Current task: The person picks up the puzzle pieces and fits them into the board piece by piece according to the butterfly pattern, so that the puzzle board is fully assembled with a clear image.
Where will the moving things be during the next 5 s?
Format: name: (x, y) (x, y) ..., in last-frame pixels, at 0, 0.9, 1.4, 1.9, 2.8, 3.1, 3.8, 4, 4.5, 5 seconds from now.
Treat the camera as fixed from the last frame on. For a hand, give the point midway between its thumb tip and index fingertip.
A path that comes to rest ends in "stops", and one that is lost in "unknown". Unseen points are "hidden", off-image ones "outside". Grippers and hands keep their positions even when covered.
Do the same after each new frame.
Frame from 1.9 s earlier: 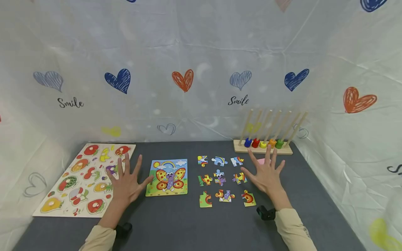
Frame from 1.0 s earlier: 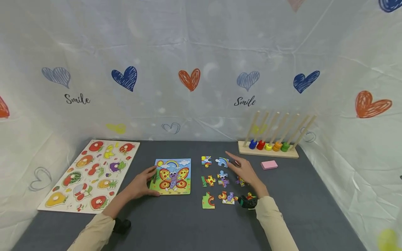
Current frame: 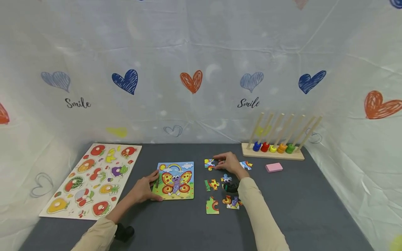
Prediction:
sun corner puzzle piece: (209, 164) (206, 164) (197, 172) (185, 167) (166, 168) stops
right hand: (213, 163) (208, 165) (199, 171) (188, 168) (170, 168) (169, 168) (166, 168) (166, 168) (185, 162) (215, 162)

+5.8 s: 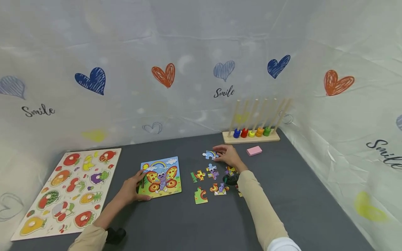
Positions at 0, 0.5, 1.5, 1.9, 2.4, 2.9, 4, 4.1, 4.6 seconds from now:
blue rainbow puzzle piece: (210, 155) (210, 155) (206, 155) (204, 156) (204, 155) (203, 154) (178, 157) (176, 157) (166, 164)
right hand: (213, 154) (212, 155) (208, 155) (208, 156) (207, 156) (207, 154) (183, 156) (181, 157) (171, 162)

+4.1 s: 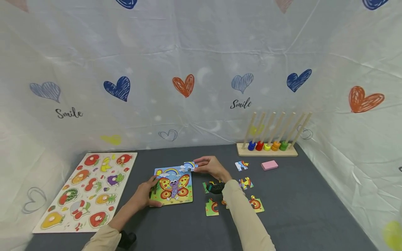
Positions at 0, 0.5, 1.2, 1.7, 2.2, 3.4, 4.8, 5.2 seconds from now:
blue rainbow puzzle piece: (189, 166) (179, 171) (176, 171) (173, 172) stops
right hand: (194, 166) (184, 170) (180, 170) (176, 171) (174, 173) (180, 169) (247, 161) (246, 162)

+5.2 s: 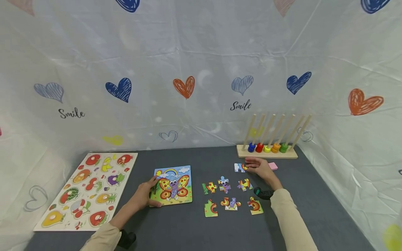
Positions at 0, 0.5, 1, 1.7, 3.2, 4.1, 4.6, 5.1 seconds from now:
cloud corner puzzle piece: (240, 167) (236, 170) (235, 170) (233, 171) (232, 167) (200, 167) (184, 172) (183, 172)
right hand: (245, 164) (244, 165) (238, 167) (236, 169) (235, 166) (203, 166) (186, 171) (184, 169)

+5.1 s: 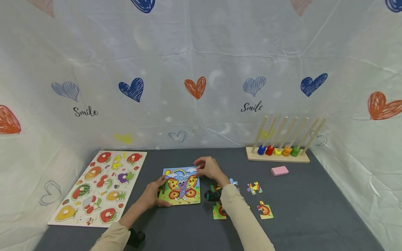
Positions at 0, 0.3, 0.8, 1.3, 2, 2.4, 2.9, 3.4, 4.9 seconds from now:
green bush and yellow wing puzzle piece: (215, 188) (215, 188) (215, 188) (215, 188) (208, 184) (179, 185) (170, 184) stops
purple butterfly face puzzle piece: (233, 183) (233, 183) (233, 183) (233, 183) hidden hidden hidden hidden (222, 183)
right hand: (192, 170) (188, 172) (188, 174) (211, 179) (208, 186) (181, 186) (170, 185) (167, 185) (223, 183)

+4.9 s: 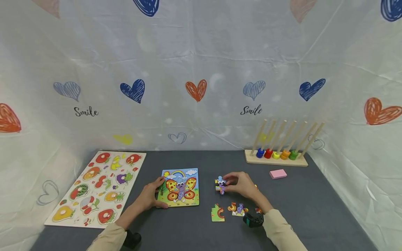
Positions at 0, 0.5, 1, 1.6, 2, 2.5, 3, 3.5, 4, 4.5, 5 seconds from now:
purple butterfly face puzzle piece: (221, 185) (185, 187) (182, 185) stops
yellow wing puzzle piece with purple tab: (253, 191) (253, 191) (253, 191) (253, 191) (253, 191) (253, 191) (253, 190) (228, 185) (203, 183) (190, 184) (189, 184)
right hand: (222, 185) (189, 184) (180, 185) (176, 185) (181, 182) (239, 182) (254, 189) (230, 184) (205, 184) (192, 184) (189, 184)

